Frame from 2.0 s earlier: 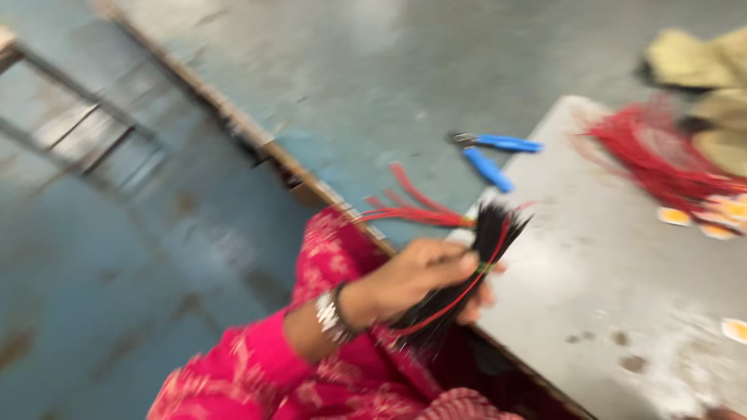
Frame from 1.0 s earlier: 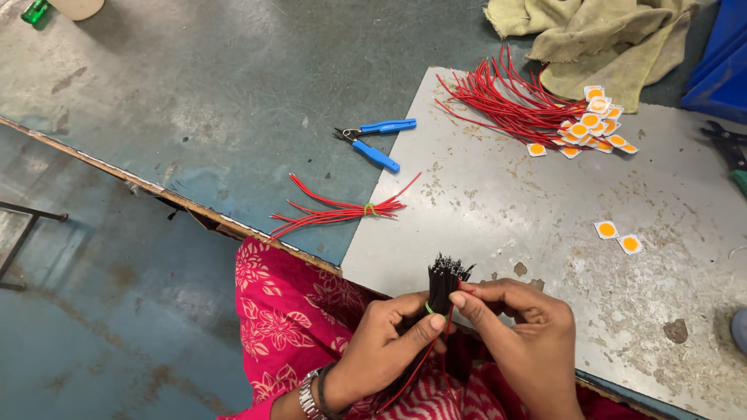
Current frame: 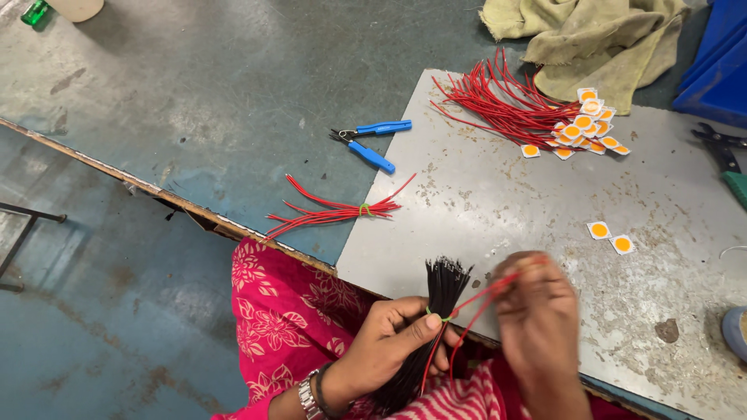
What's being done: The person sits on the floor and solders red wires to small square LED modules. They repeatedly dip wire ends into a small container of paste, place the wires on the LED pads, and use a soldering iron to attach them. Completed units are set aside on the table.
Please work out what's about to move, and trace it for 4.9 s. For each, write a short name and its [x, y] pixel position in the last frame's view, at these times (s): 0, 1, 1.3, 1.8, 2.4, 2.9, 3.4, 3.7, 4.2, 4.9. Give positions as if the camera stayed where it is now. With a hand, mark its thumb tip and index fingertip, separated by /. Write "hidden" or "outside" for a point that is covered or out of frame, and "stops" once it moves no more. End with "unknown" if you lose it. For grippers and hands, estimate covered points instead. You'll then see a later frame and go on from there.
bundle of black wires: [432, 327] [278, 162] stops
single red wire: [444, 327] [476, 340] [469, 335] [482, 317] [466, 314] [460, 316] [445, 220] [524, 231] [496, 257] [502, 266]
single red wire: [462, 336] [468, 351] [462, 345] [485, 318] [468, 315] [463, 317] [446, 222] [526, 232] [498, 260] [502, 268]
small blue cup of flux paste: [738, 333] [738, 333] [738, 333] [738, 333] [738, 333] [738, 333] [738, 333] [738, 333] [588, 281] [555, 268]
left hand: [434, 316]/[449, 330] [482, 314]/[488, 295] [486, 322]/[508, 323] [469, 324]/[471, 317] [457, 323]/[460, 316] [456, 326]/[457, 317] [435, 236]/[433, 233] [536, 239]/[529, 238] [512, 267]/[501, 262] [518, 273]/[505, 268]
right hand: [528, 269]/[518, 271] [525, 324]/[510, 318] [504, 327]/[496, 316] [486, 322]/[480, 306] [473, 315]/[486, 287] [471, 313]/[488, 275] [677, 358]/outside [691, 364]/outside [567, 321]/[703, 302] [537, 315]/[664, 288]

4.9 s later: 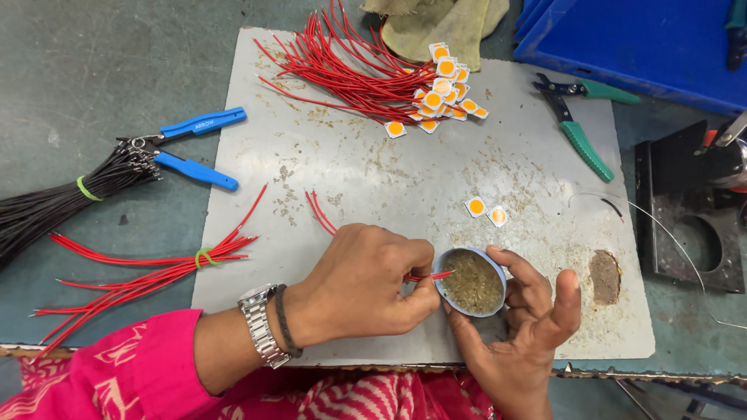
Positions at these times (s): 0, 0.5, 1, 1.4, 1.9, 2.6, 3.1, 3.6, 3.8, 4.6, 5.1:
single red wire: [411, 279] [419, 282] [421, 283] [423, 281] [413, 277] [420, 287] [407, 273] [404, 268] [419, 245] [413, 227] [353, 233]
single red wire: [412, 281] [420, 284] [423, 284] [424, 283] [413, 281] [422, 290] [407, 277] [404, 272] [435, 271] [413, 232] [424, 291]
small blue cup of flux paste: [470, 282] [469, 284] [469, 285] [468, 285] [474, 286] [466, 292] [482, 286] [492, 292] [503, 292] [615, 289] [615, 289]
square white and yellow LED module: [476, 207] [476, 207] [476, 207] [476, 207] [476, 207] [476, 207] [476, 207] [476, 207] [476, 207] [467, 230] [452, 284]
left hand: [430, 285]/[414, 279] [431, 292]/[413, 285] [429, 292]/[416, 284] [431, 292]/[417, 282] [434, 290]/[412, 279] [429, 299]/[414, 284] [431, 291]/[406, 282] [429, 283]/[404, 277] [426, 273]/[412, 270] [421, 239]/[419, 230] [424, 300]/[421, 286]
right hand: [452, 307]/[568, 273] [452, 310]/[566, 274] [451, 311]/[568, 281] [452, 310]/[566, 276] [455, 312]/[579, 279] [447, 316]/[563, 291] [461, 311]/[590, 280] [465, 313]/[603, 285] [484, 314]/[622, 281] [488, 265]/[485, 208] [460, 297]/[489, 254]

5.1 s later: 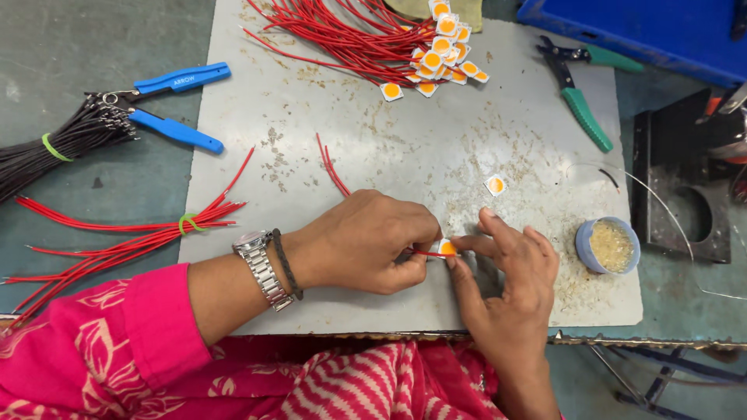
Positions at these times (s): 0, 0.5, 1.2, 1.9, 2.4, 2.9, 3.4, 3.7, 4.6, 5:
single red wire: [420, 253] [423, 260] [434, 261] [412, 264] [413, 263] [421, 267] [425, 265] stops
square white and yellow LED module: [447, 249] [449, 255] [448, 256] [436, 261] [446, 261] stops
blue soldering iron: hidden hidden hidden outside outside outside [733, 332] outside outside outside
left hand: [420, 262]/[417, 249] [420, 270]/[430, 252] [420, 270]/[432, 252] [406, 272]/[419, 259] [415, 274]/[425, 258] [420, 274]/[432, 257] [419, 274]/[415, 261] stops
right hand: [454, 260]/[486, 216] [458, 267]/[491, 216] [455, 270]/[496, 218] outside outside outside outside outside outside outside

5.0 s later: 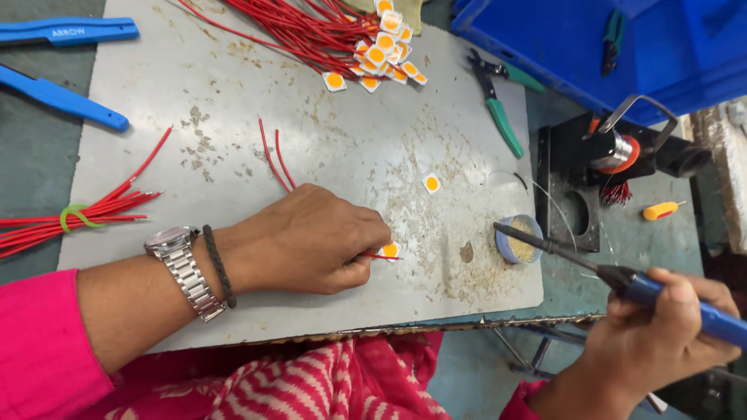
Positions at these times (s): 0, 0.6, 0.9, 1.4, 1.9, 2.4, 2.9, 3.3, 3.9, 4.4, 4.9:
single red wire: [293, 184] [300, 186] [302, 187] [304, 188] [307, 191] [307, 190] [307, 192] [305, 194] [285, 181] [264, 184] [282, 190]
single red wire: [369, 255] [379, 252] [386, 252] [388, 254] [392, 256] [393, 254] [392, 256] [390, 257] [368, 236] [383, 191] [286, 186]
square white and yellow LED module: [390, 250] [394, 248] [399, 247] [400, 247] hidden hidden hidden [396, 252] [390, 228] [389, 173] [383, 177]
square white and yellow LED module: [432, 183] [432, 183] [432, 183] [432, 183] [432, 183] [432, 183] [432, 183] [432, 183] [432, 183] [409, 241] [397, 247]
blue soldering iron: [642, 288] [534, 303] [521, 298] [512, 302] [520, 305] [527, 305] [511, 303] [537, 309] [499, 206] [470, 223] [461, 221]
left hand: [362, 265]/[358, 251] [371, 258]/[365, 244] [371, 257]/[368, 244] [370, 257]/[367, 246] [371, 259]/[371, 247] [372, 258]/[370, 248] [374, 256]/[371, 248] [370, 261]/[370, 247] [370, 241]/[367, 227] [381, 207]/[385, 197] [380, 250]/[370, 243]
right hand: [678, 290]/[651, 291] [570, 302]/[564, 304] [554, 291]/[550, 299] [538, 294]/[528, 298] [550, 292]/[539, 305] [553, 291]/[540, 310] [538, 299]/[532, 300] [562, 293]/[560, 298] [475, 242]/[499, 217] [440, 257]/[466, 232] [406, 260]/[451, 235]

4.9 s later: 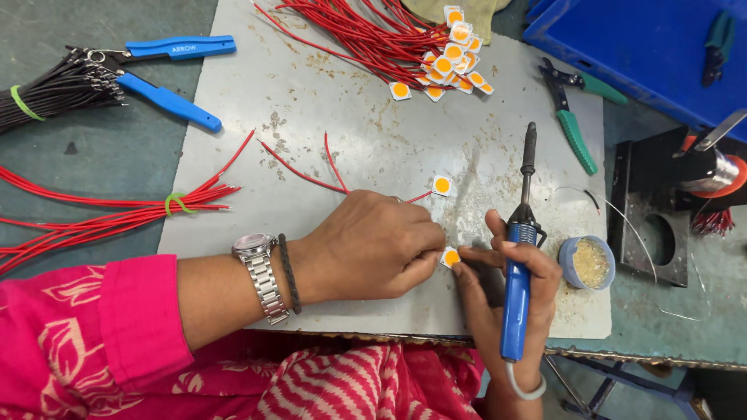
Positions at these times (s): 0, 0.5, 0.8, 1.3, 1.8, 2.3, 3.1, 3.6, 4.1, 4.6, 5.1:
single red wire: [341, 190] [341, 190] [341, 190] [341, 190] [341, 190] [341, 190] [341, 190] [341, 190] [304, 178] [368, 87] [368, 87]
single red wire: [345, 189] [354, 205] [356, 204] [360, 205] [363, 205] [360, 206] [361, 206] [344, 181] [404, 199] [373, 79] hidden
square white and yellow LED module: [442, 186] [442, 186] [442, 186] [442, 186] [442, 186] [442, 186] [442, 186] [442, 186] [433, 183] [399, 98] [399, 98]
square white and yellow LED module: [451, 258] [449, 261] [450, 262] hidden hidden hidden hidden [460, 210] [449, 183] hidden hidden
blue soldering iron: [522, 237] [517, 245] [580, 295] [599, 338] [573, 322] [580, 330] [580, 330] [589, 333] [589, 342] [604, 358] [628, 310]
left hand: [432, 259]/[422, 251] [425, 275]/[426, 259] [425, 269]/[426, 257] [426, 267]/[419, 259] [428, 265]/[420, 257] [426, 269]/[418, 259] [427, 269]/[420, 259] [431, 237]/[427, 218] [395, 200]/[384, 193] [388, 115]/[390, 38] [270, 291]/[252, 188]
right hand: [457, 273]/[509, 251] [460, 281]/[511, 267] [594, 302]/[607, 272] [641, 347]/[624, 343] [599, 315]/[595, 318] [602, 331]/[601, 336] [606, 333]/[601, 337] [626, 341]/[612, 334] [640, 339]/[624, 327] [628, 349]/[606, 342] [637, 380]/[607, 375]

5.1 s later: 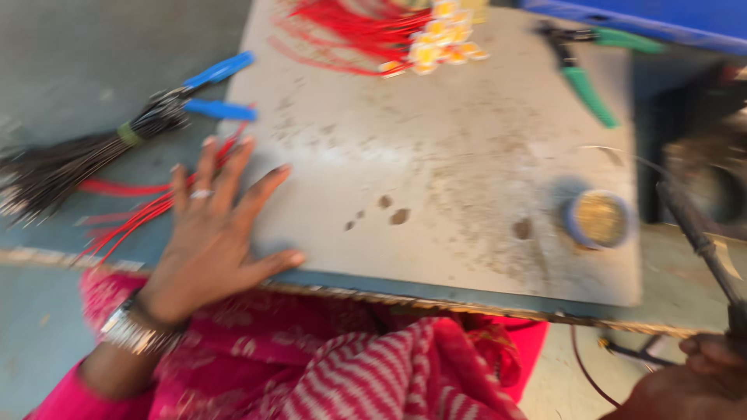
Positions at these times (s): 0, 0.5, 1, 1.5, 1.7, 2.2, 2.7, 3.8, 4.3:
blue soldering iron: [726, 286] outside hidden hidden hidden hidden hidden hidden hidden
bunch of red-wired LED modules: [379, 33] [379, 33] [379, 33] [379, 33] [371, 19] [371, 89] [382, 129] [435, 189] [431, 188]
left hand: [300, 261]/[279, 173] [306, 299]/[291, 211] [288, 225]/[288, 183] [240, 184]/[220, 130] [254, 186]/[229, 132] [261, 185]/[236, 144] [259, 187]/[239, 146] [255, 188]/[232, 141] [253, 187]/[230, 146]
right hand: outside/[706, 367] outside outside [421, 105]/outside [387, 79]/outside [404, 116]/[365, 39] [421, 133]/[348, 97] [427, 159]/[441, 132] [432, 133]/[422, 106]

